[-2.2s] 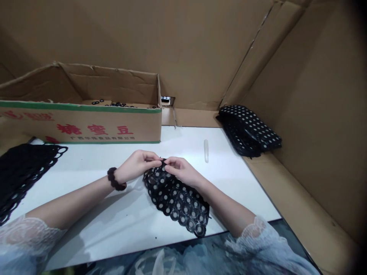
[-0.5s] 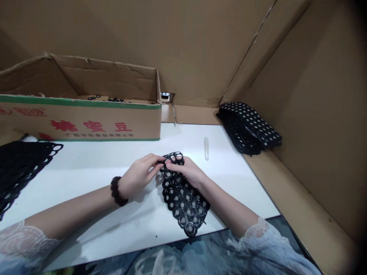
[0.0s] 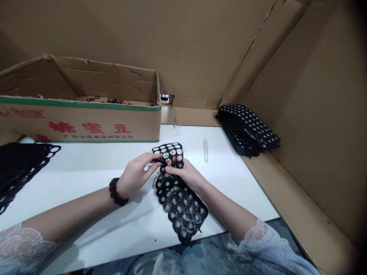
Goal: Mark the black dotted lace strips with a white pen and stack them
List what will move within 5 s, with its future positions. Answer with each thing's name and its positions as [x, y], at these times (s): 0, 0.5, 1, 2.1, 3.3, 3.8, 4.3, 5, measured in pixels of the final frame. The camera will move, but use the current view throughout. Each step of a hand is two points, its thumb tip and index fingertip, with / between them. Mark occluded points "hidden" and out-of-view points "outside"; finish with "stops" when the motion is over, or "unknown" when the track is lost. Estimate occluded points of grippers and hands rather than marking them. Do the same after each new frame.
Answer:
black dotted lace strip: [179, 192] [179, 198] [178, 193] [170, 194] [167, 195] [170, 193] [170, 193] [168, 195]
left hand: [159, 165]/[163, 158] [162, 163]/[165, 164] [118, 103]/[112, 85] [158, 156]/[162, 148] [150, 137]/[152, 137] [154, 162]/[159, 150] [159, 171]/[165, 165] [155, 161]/[157, 162]
right hand: [167, 168]/[170, 164] [166, 167]/[170, 165] [170, 163]/[171, 160] [167, 168]/[163, 162] [167, 164]/[164, 173] [167, 168]/[167, 162] [167, 169]/[163, 165] [163, 173]/[159, 167]

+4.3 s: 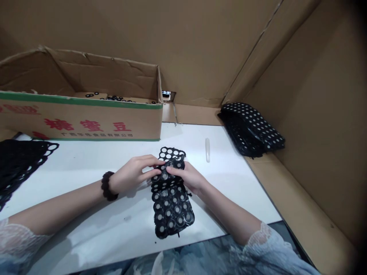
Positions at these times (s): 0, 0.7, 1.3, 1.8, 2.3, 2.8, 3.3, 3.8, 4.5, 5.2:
black dotted lace strip: [171, 195] [169, 198] [165, 189] [165, 192] [160, 185] [162, 185] [163, 188] [161, 183] [165, 185] [166, 181]
left hand: [160, 172]/[166, 165] [155, 162]/[158, 162] [128, 99]/[124, 86] [169, 164]/[173, 159] [119, 86]/[122, 88] [158, 134]/[160, 123] [167, 162]/[171, 160] [75, 63]/[87, 55] [162, 168]/[166, 159] [100, 74]/[97, 66]
right hand: [168, 170]/[164, 165] [164, 175]/[160, 168] [170, 167]/[167, 165] [167, 170]/[173, 175] [167, 169]/[164, 171] [170, 166]/[168, 167] [168, 168]/[165, 169] [168, 165]/[164, 163] [168, 170]/[164, 164] [167, 170]/[165, 166]

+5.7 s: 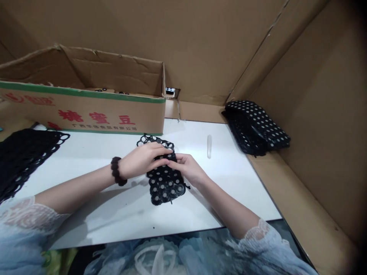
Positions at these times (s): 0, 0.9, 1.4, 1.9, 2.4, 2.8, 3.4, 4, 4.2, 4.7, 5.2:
black dotted lace strip: [165, 174] [165, 170] [165, 172] [162, 171] [161, 170] [161, 172] [161, 173] [164, 167] [166, 166] [168, 169] [167, 162]
left hand: [169, 162]/[173, 153] [110, 70]/[96, 57] [160, 163]/[164, 154] [136, 116]/[137, 122] [141, 109]/[141, 98] [166, 158]/[172, 156] [163, 152]/[163, 156] [100, 50]/[100, 55] [109, 64]/[95, 64] [166, 155]/[166, 157] [97, 48]/[93, 51]
right hand: [169, 162]/[166, 162] [170, 160]/[170, 158] [169, 160]/[166, 161] [162, 172]/[164, 169] [168, 166]/[167, 162] [166, 165]/[166, 168] [169, 161]/[169, 166] [169, 158]/[165, 156] [171, 158]/[167, 157] [168, 162]/[164, 159] [171, 158]/[169, 158]

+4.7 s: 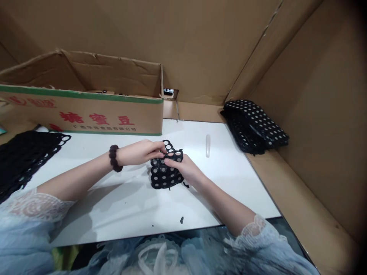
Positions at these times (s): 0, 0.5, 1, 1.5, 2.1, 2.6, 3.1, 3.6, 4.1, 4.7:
black dotted lace strip: [166, 167] [165, 160] [163, 162] [162, 162] [161, 159] [163, 164] [162, 163] [162, 162] [164, 160] [162, 157]
left hand: [165, 154]/[164, 155] [96, 52]/[92, 54] [167, 157]/[171, 146] [156, 135]/[158, 137] [145, 119]/[147, 104] [167, 152]/[168, 156] [168, 149]/[159, 157] [167, 143]/[159, 151] [110, 60]/[115, 78] [128, 88]/[124, 88]

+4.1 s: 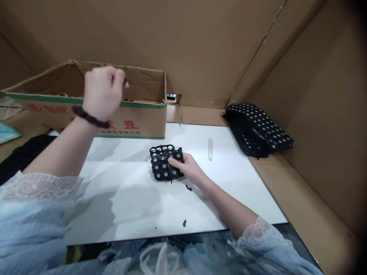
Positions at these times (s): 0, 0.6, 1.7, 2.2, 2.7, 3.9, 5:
black dotted lace strip: [166, 163] [165, 160] [166, 160] [172, 157] [169, 162] [168, 158] [163, 158]
left hand: [117, 71]/[121, 86] [133, 96]/[129, 95] [103, 77]/[110, 81] [168, 158]/[166, 150] [167, 156]/[167, 156] [171, 161]/[173, 149] [109, 79]/[100, 67]
right hand: [170, 161]/[169, 161] [173, 158]/[171, 158] [177, 154]/[174, 157] [186, 147]/[179, 151] [169, 162]/[167, 162] [170, 160]/[171, 160] [171, 159]/[167, 155]

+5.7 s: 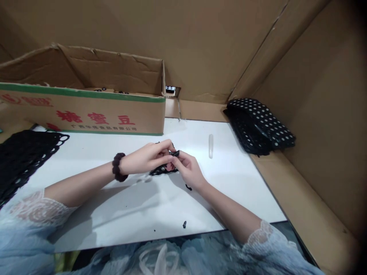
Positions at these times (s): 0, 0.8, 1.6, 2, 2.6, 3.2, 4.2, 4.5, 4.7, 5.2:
left hand: [173, 157]/[174, 154] [172, 151]/[173, 156] [96, 78]/[98, 83] [126, 102]/[121, 101] [175, 164]/[170, 154] [173, 156]/[179, 153] [125, 101]/[124, 93] [172, 161]/[173, 157] [171, 160]/[171, 155] [171, 151]/[170, 157]
right hand: [174, 158]/[169, 162] [175, 158]/[173, 164] [180, 155]/[179, 160] [183, 152]/[180, 156] [182, 151]/[178, 159] [174, 158]/[171, 165] [178, 154]/[176, 160] [181, 153]/[175, 157] [173, 157]/[169, 160] [173, 160]/[168, 163]

